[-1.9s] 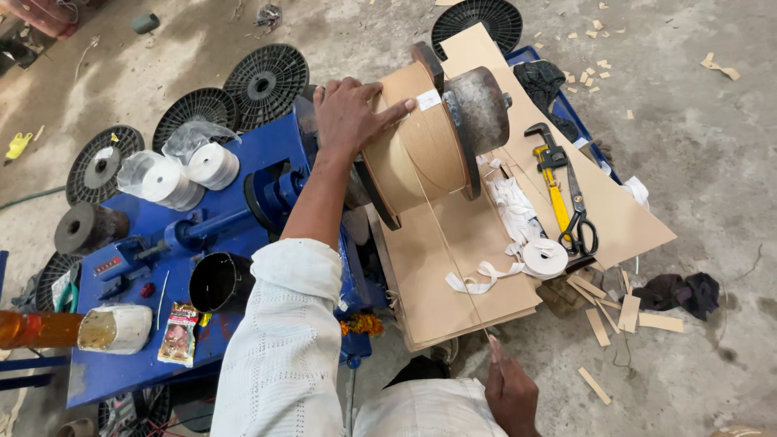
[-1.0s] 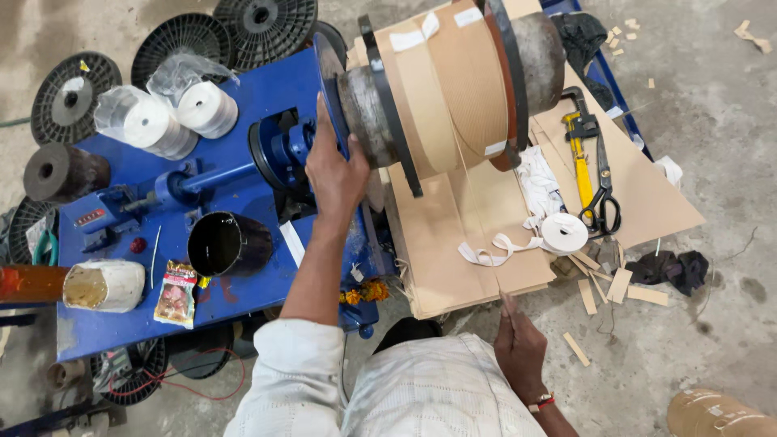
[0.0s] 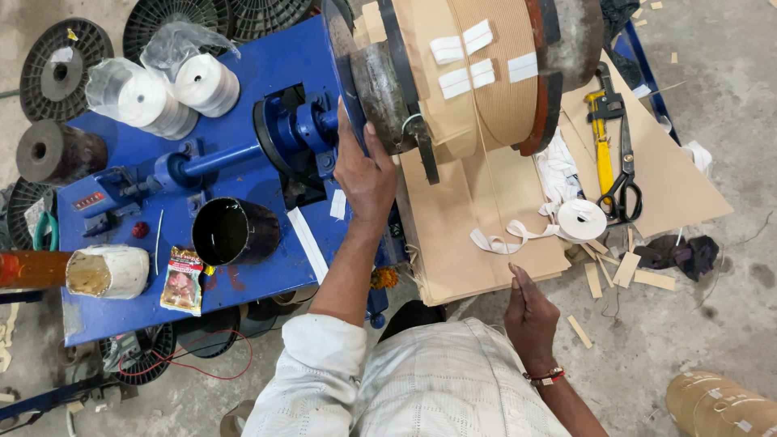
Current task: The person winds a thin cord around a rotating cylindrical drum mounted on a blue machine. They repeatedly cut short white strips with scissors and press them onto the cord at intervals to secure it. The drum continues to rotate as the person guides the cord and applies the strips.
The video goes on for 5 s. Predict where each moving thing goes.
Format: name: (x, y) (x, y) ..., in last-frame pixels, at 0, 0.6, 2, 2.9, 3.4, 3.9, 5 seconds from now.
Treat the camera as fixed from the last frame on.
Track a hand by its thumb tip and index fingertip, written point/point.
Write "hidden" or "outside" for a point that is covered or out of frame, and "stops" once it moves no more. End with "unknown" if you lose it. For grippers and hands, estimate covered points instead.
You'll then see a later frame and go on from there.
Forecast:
cord-wound cylindrical drum: (474, 73) (474, 74) (477, 82) (478, 85) (474, 88) (474, 87) (482, 91)
left hand: (367, 127)/(340, 99) (358, 86)/(333, 55) (368, 127)/(344, 102) (367, 122)/(345, 97) (367, 128)/(347, 105) (360, 111)/(337, 85) (371, 139)/(341, 105)
right hand: (515, 281)/(514, 264) (518, 284)/(519, 267) (512, 271)/(512, 256) (509, 267)/(507, 252) (506, 260)/(504, 246) (502, 252)/(499, 238) (504, 267)/(506, 250)

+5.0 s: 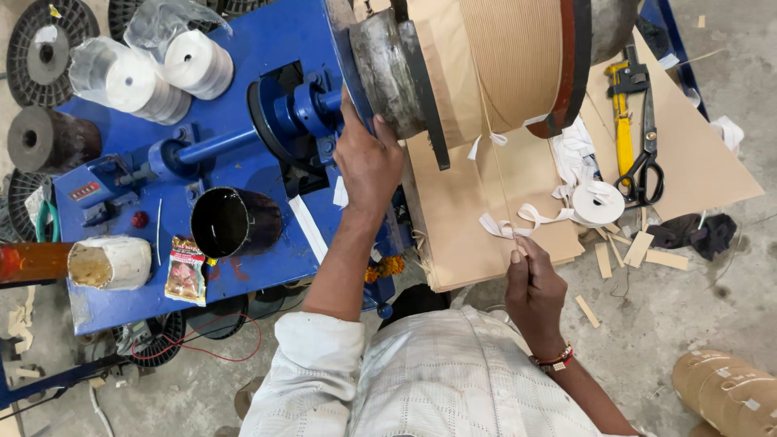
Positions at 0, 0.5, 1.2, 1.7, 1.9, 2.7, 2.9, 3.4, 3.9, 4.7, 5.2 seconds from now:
cord-wound cylindrical drum: (495, 63) (501, 30) (490, 2) (499, 4) outside (500, 24) (503, 27) (501, 28) (505, 33) (497, 30) (498, 31)
thin tan cord: (501, 187) (511, 168) (518, 138) (525, 138) (520, 139) (518, 164) (515, 173) (509, 167) (508, 171) (502, 169) (502, 161)
short white strip: hidden (482, 99) (499, 74) (497, 78) (494, 84) (480, 96) stops
left hand: (375, 119)/(342, 82) (366, 50)/(344, 27) (384, 20)/(363, 9) (387, 21)/(364, 10) (381, 25)/(363, 13) (371, 45)/(339, 10) (370, 62)/(340, 21) (370, 57)/(333, 21) (359, 12)/outside (353, 8)/outside (361, 50)/(333, 10)
right hand: (516, 253)/(518, 236) (523, 216)/(517, 202) (495, 83)/(525, 64) (495, 88)/(529, 69) (494, 92)/(528, 64) (535, 172)/(531, 152) (520, 233)/(518, 219) (516, 217)/(513, 208) (515, 215)/(512, 205) (511, 218)/(511, 209) (508, 202)/(506, 194)

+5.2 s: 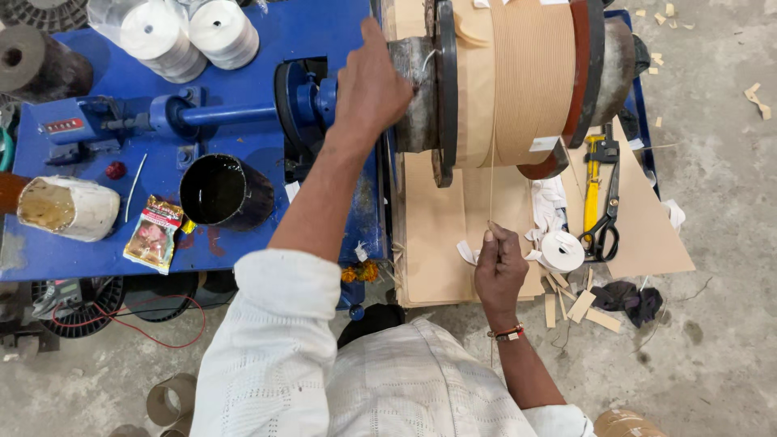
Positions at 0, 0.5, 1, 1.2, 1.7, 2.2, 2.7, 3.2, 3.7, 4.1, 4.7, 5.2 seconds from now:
cord-wound cylindrical drum: (512, 83) (511, 81) (505, 77) (503, 77) (524, 72) (527, 72) (528, 67) (526, 71) stops
thin tan cord: (492, 197) (491, 181) (485, 164) (485, 180) (510, 174) (520, 174) (526, 167) (525, 163) (523, 171) (525, 177) (523, 181) (522, 183)
short white strip: (487, 133) (487, 133) (487, 133) (487, 133) (487, 133) (515, 123) (515, 115) (515, 111) (514, 108) (510, 107) stops
left hand: (389, 67)/(373, 24) (476, 109)/(486, 68) (460, 98)/(478, 59) (457, 68)/(479, 40) (485, 61)/(502, 40) (501, 68)/(511, 52) (508, 67)/(509, 43) (514, 68)/(507, 43) (507, 69)/(509, 46) (499, 111)/(512, 91) (499, 118)/(494, 99) (489, 103)/(496, 86)
right hand: (490, 235)/(489, 227) (490, 203)/(488, 198) (492, 182)/(486, 179) (488, 165)/(499, 153) (489, 142)/(536, 119) (510, 132)/(548, 122) (519, 135)/(547, 135) (532, 126)/(560, 125) (525, 120)/(562, 110) (518, 134)/(558, 101) (517, 135)/(556, 98) (516, 134)/(554, 96)

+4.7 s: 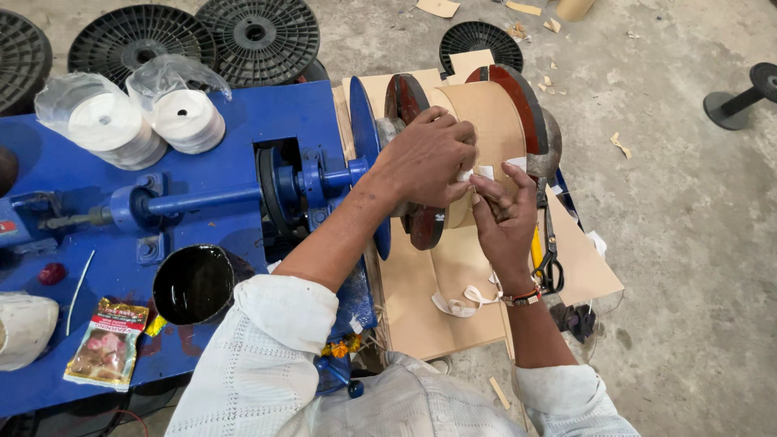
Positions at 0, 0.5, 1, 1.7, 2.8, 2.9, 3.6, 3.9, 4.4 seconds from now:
thin tan cord: (488, 237) (488, 238) (488, 240) (489, 246) (470, 197) (469, 194) (475, 207) (469, 216) (466, 236)
left hand: (464, 187)/(457, 172) (453, 175)/(458, 162) (462, 177)/(455, 167) (466, 169)/(459, 164) (463, 163)/(464, 161) (465, 163)/(464, 161) (467, 174)/(464, 151) (450, 173)/(456, 138) (441, 176)/(454, 155)
right hand: (476, 198)/(504, 168) (476, 197)/(502, 166) (475, 197)/(504, 165) (475, 178)/(497, 166) (473, 188)/(480, 181) (473, 194)/(476, 185) (474, 236)/(480, 219) (473, 254)/(471, 235) (467, 268)/(461, 259)

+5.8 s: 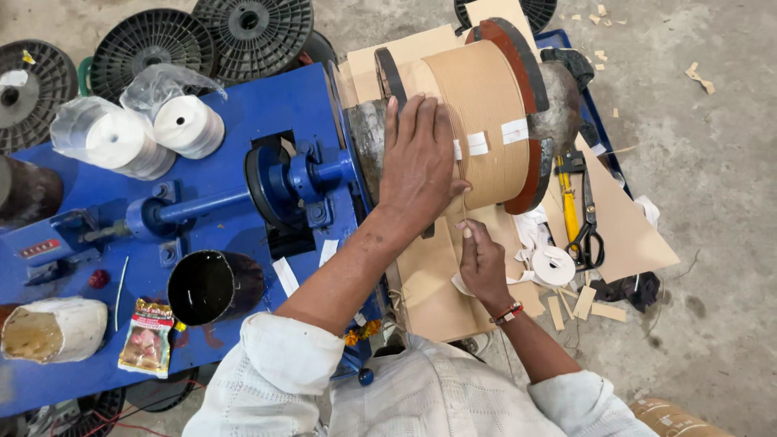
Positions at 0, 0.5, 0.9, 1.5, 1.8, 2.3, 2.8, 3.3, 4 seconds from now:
thin tan cord: (465, 209) (471, 237) stops
short white strip: (477, 143) (477, 141) (479, 144) (482, 149) (483, 151) (483, 167) (481, 150) (478, 133) (470, 113)
left hand: (464, 192)/(439, 109) (466, 192)/(443, 109) (467, 196)/(443, 109) (468, 202)/(444, 116) (459, 174)/(443, 120) (457, 192)/(440, 121) (461, 192)/(438, 145) (464, 182)/(442, 147) (464, 181)/(442, 146)
right hand: (467, 234)/(460, 225) (467, 151)/(496, 157) (461, 144)/(482, 163) (470, 147)/(489, 168) (471, 141)/(486, 164) (485, 145)/(484, 172) (479, 131)/(489, 159) (470, 136)/(491, 152) (477, 114)/(480, 114)

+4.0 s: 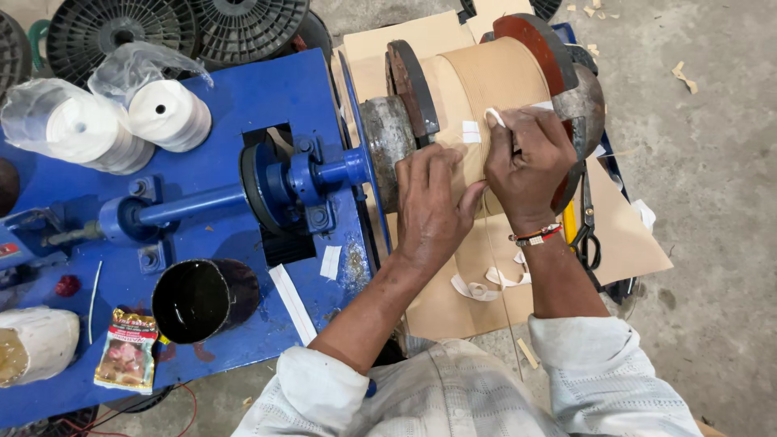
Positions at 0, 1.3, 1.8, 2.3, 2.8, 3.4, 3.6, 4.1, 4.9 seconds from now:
cord-wound cylindrical drum: (493, 126) (492, 137) (482, 129) (487, 134) (486, 135) (493, 135) (495, 140) (483, 144) (483, 130)
thin tan cord: (490, 245) (485, 233) (481, 230) (487, 227) (486, 233) (493, 239) (499, 251) stops
short white strip: (494, 118) (487, 82) stops
left hand: (478, 187)/(458, 150) (374, 180)/(351, 133) (357, 78)/(343, 72) (373, 184)/(351, 137) (373, 167)/(339, 116) (476, 194)/(478, 139) (474, 186)/(476, 133) (467, 194)/(472, 142) (461, 191)/(464, 146)
right hand: (497, 117)/(501, 117) (491, 274)/(491, 260) (484, 260)/(482, 244) (487, 257)/(487, 239) (485, 262)/(482, 244) (499, 245)/(490, 235) (421, 312)/(414, 311) (367, 386)/(367, 380) (571, 239)/(595, 219)

